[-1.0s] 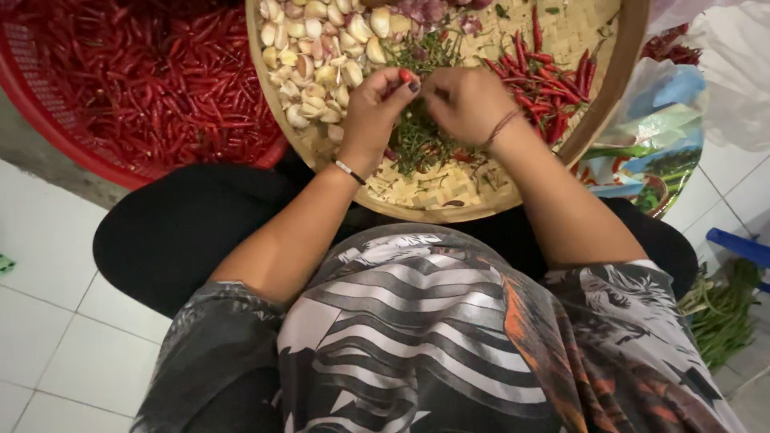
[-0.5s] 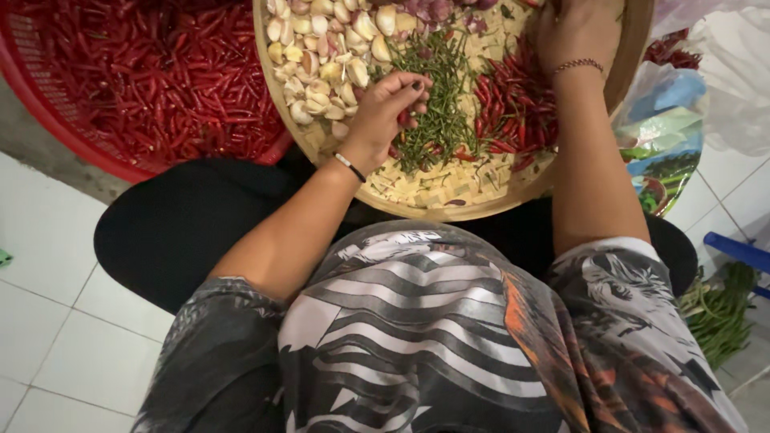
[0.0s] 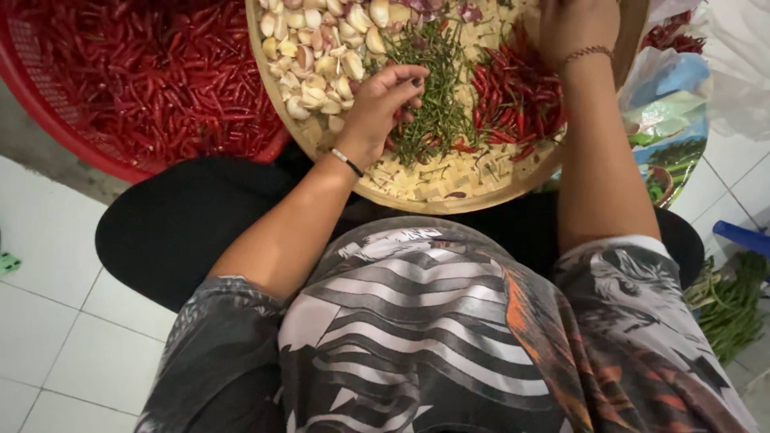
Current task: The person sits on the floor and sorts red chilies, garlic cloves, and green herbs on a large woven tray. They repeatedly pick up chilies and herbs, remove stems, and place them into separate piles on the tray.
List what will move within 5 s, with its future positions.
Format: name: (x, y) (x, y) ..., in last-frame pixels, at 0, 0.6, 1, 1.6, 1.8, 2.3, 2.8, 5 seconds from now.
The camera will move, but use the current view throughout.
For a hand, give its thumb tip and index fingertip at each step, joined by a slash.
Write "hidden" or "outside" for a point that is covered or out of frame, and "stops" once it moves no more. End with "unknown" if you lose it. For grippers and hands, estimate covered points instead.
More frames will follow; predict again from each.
small red chili: (398, 117) (410, 99) hidden hidden hidden hidden hidden hidden
small red chili: hidden (418, 76) (443, 83) (407, 62) (405, 68) hidden hidden hidden
left hand: (415, 83)/(424, 73) (409, 67)/(417, 64) (436, 83)/(442, 77) (408, 62)/(411, 64) (404, 64)/(409, 66) (219, 18)/(218, 12) (334, 30)/(321, 35) (393, 62)/(400, 59)
right hand: outside (437, 82)/(435, 76) (441, 48)/(441, 45) (428, 86)/(430, 93) (420, 93)/(419, 98) (497, 58)/(511, 64) (528, 39)/(537, 27) (504, 39)/(507, 22)

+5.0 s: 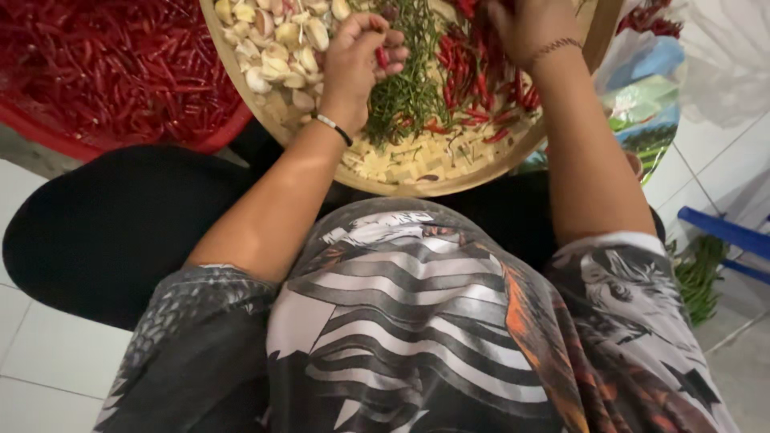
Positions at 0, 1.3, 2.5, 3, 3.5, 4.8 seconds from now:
small red chili: (383, 57) (410, 57) hidden hidden hidden hidden
plump red chili: hidden hidden hidden (417, 42) (376, 50) (358, 57)
left hand: (376, 31)/(384, 28) (404, 40)/(410, 29) outside (399, 56)/(385, 16) (377, 63)/(383, 49) (360, 28)/(377, 22)
right hand: (492, 14)/outside (446, 23)/(440, 28) (463, 2)/outside (434, 25)/(431, 20) (425, 63)/(422, 64) (479, 6)/outside

